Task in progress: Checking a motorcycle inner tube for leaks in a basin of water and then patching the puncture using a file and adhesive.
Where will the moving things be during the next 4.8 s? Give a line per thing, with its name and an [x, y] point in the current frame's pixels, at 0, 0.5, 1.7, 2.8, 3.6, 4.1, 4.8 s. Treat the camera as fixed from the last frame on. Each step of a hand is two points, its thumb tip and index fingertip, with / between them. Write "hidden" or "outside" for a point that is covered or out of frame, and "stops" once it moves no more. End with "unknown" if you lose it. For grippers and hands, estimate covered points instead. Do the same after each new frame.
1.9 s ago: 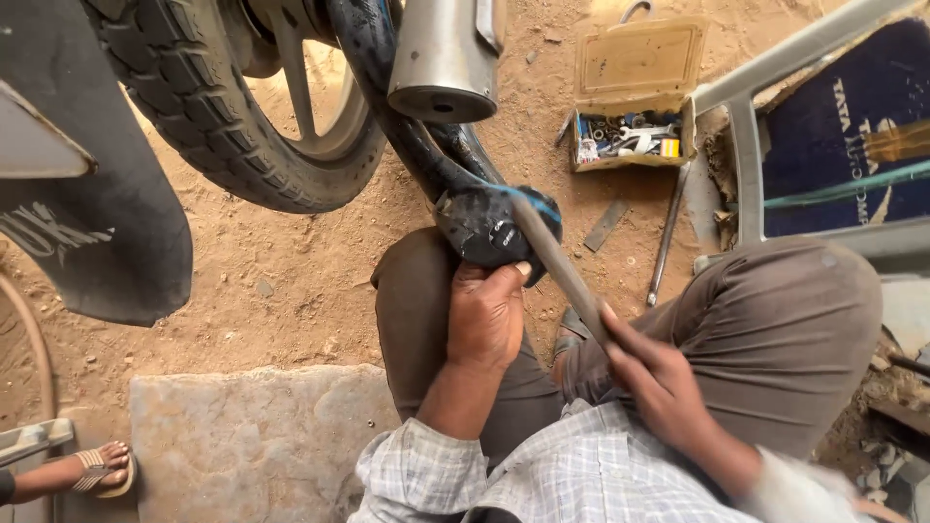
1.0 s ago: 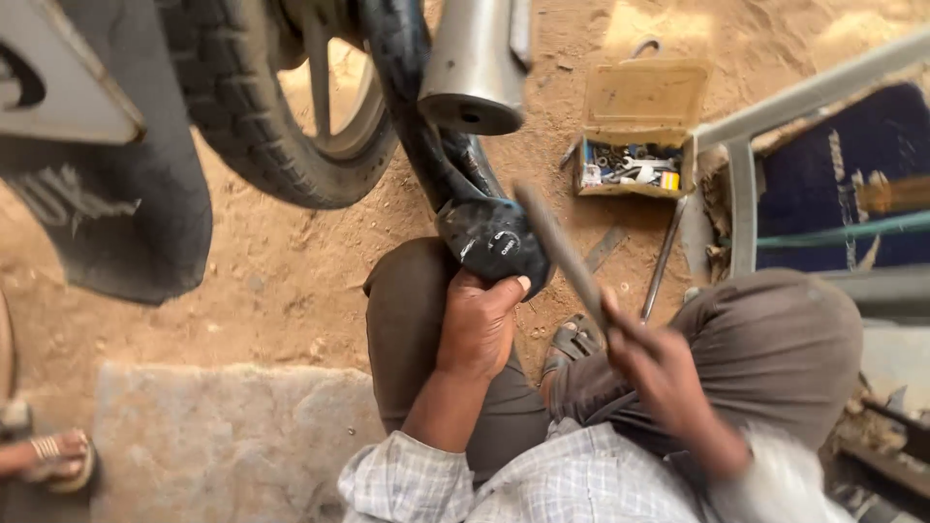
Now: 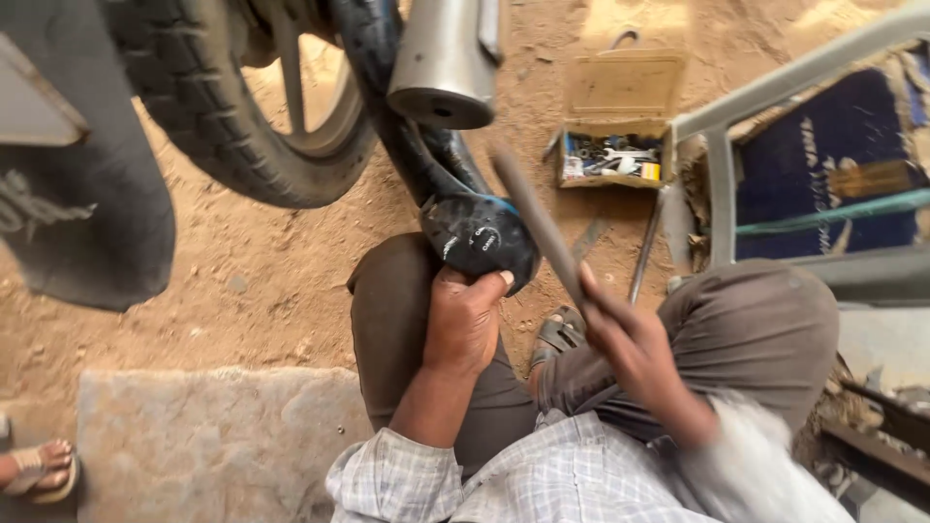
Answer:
metal hand file: [546, 237] [538, 211] [553, 287] [547, 252] [558, 186] [549, 171] [567, 299]
black inner tube with blue stripe: [453, 212] [457, 210] [456, 206] [470, 200] [476, 210] [473, 206] [456, 208]
left hand: [509, 275]/[504, 243] [515, 271]/[509, 237] [513, 266]/[506, 230] [529, 268]/[527, 236] [536, 273]/[534, 242] [535, 271]/[537, 242] [515, 270]/[511, 240]
right hand: [591, 318]/[584, 273] [582, 299]/[577, 253] [587, 346]/[581, 302] [577, 322]/[573, 280] [597, 285]/[594, 241] [585, 283]/[583, 238] [600, 364]/[595, 322]

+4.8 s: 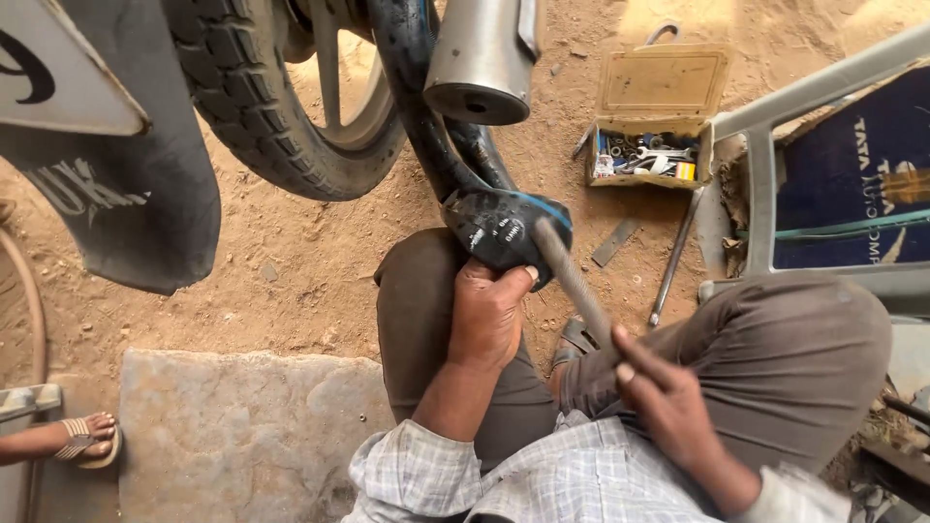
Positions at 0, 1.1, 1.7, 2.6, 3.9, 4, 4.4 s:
metal hand file: [586, 301] [579, 292] [568, 248] [590, 288] [535, 171] [548, 155] [549, 169]
black inner tube with blue stripe: [475, 208] [476, 206] [487, 202] [493, 198] [485, 205] stops
left hand: [534, 271]/[530, 241] [535, 269]/[531, 239] [550, 270]/[551, 243] stops
right hand: [618, 367]/[614, 324] [606, 351]/[600, 307] [599, 327]/[596, 282] [621, 350]/[618, 306] [575, 280]/[571, 236] [581, 270]/[577, 225] [585, 277]/[583, 234]

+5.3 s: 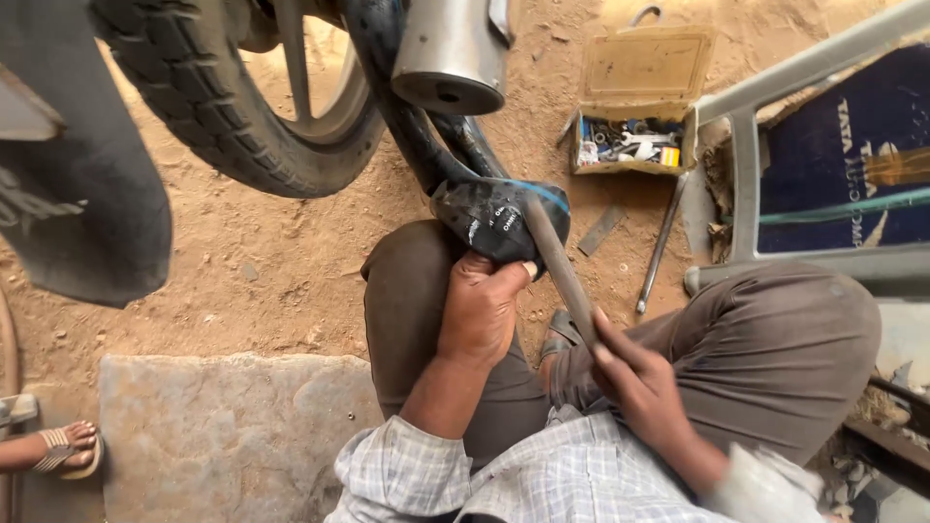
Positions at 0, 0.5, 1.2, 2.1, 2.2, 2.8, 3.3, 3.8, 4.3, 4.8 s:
metal hand file: [568, 282] [568, 290] [531, 161] [583, 291] [554, 234] [524, 176] [525, 206] [548, 250] [550, 257] [563, 278]
left hand: [529, 267]/[525, 237] [526, 264]/[525, 237] [538, 266]/[545, 240] [537, 271]/[536, 243] [543, 272]/[545, 248] [529, 263]/[527, 233] [526, 268]/[524, 248] [529, 271]/[528, 251] [527, 267]/[525, 234] [529, 265]/[525, 229]
right hand: [596, 347]/[591, 304] [600, 351]/[593, 310] [571, 270]/[569, 223] [615, 352]/[609, 310] [586, 309]/[583, 267] [566, 272]/[561, 228] [569, 298]/[565, 252] [581, 327]/[577, 285] [587, 332]/[583, 288] [593, 341]/[589, 297]

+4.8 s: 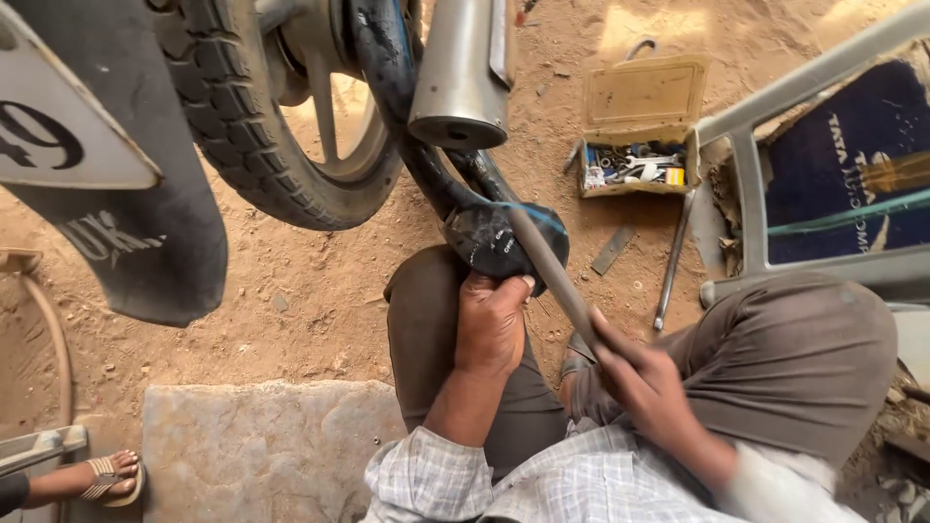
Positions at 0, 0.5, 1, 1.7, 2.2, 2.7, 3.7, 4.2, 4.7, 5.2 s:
metal hand file: [564, 289] [576, 297] [583, 308] [515, 216] [513, 227] [519, 236] [556, 278] [563, 281] [567, 300] [573, 294]
right hand: [598, 348]/[591, 305] [613, 352]/[603, 310] [621, 360]/[613, 318] [560, 293]/[552, 251] [564, 307]/[555, 269] [566, 318]/[558, 276] [591, 348]/[584, 308] [599, 348]/[593, 307] [601, 360]/[593, 319] [611, 355]/[602, 315]

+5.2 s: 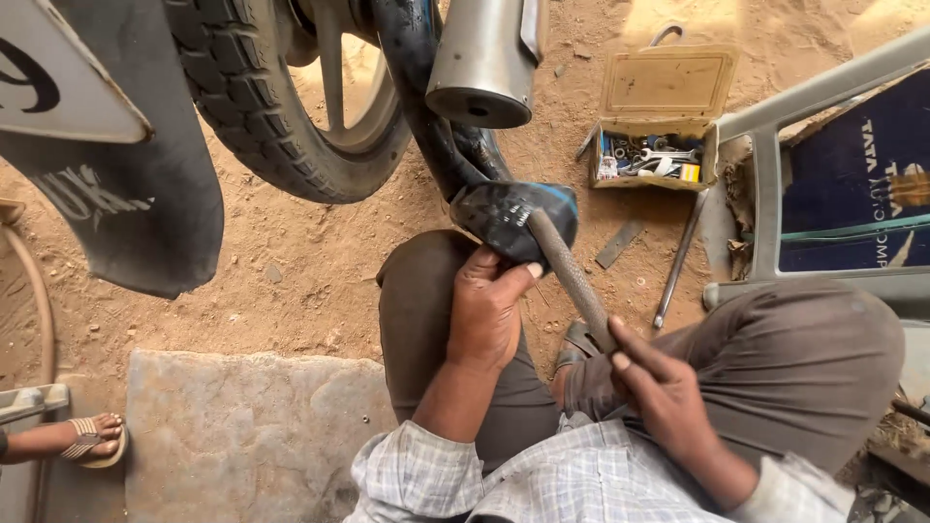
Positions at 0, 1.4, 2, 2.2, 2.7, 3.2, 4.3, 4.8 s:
metal hand file: [578, 288] [498, 166] [589, 144] [626, 104] [630, 76] [532, 220] [558, 285] [556, 275]
black inner tube with blue stripe: [481, 199] [462, 222] [460, 198] [454, 189] [458, 191] [455, 204] stops
left hand: [532, 269]/[526, 242] [516, 287]/[513, 260] [443, 234]/[471, 229] [437, 229]/[467, 235] [452, 241]/[475, 260] [511, 275]/[496, 232] [516, 269]/[506, 238] [515, 266]/[503, 236]
right hand: [614, 352]/[606, 311] [559, 253]/[555, 202] [604, 245]/[601, 244] [602, 216]/[609, 222] [623, 186]/[588, 201] [572, 278]/[571, 261] [588, 340]/[585, 298] [590, 336]/[585, 293]

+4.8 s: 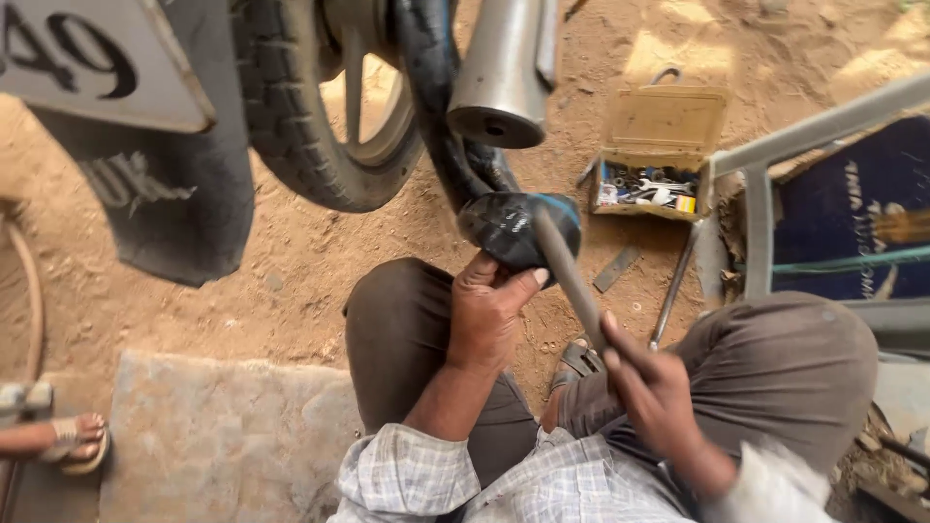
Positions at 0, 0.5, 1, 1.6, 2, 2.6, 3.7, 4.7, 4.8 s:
metal hand file: [575, 289] [582, 279] [585, 272] [580, 306] [589, 256] [585, 303] [577, 300] [577, 305] [556, 255]
left hand: [541, 275]/[533, 245] [547, 274]/[541, 240] [550, 271]/[542, 234] [548, 274]/[543, 244] [542, 278]/[539, 249] [545, 277]/[544, 250] [557, 277]/[556, 247] [544, 272]/[535, 244] [544, 274]/[539, 246]
right hand: [603, 351]/[602, 309] [605, 340]/[602, 302] [612, 335]/[614, 294] [603, 362]/[606, 320] [615, 328]/[616, 287] [609, 362]/[610, 321] [599, 356]/[601, 314] [602, 364]/[604, 321] [578, 325]/[582, 281]

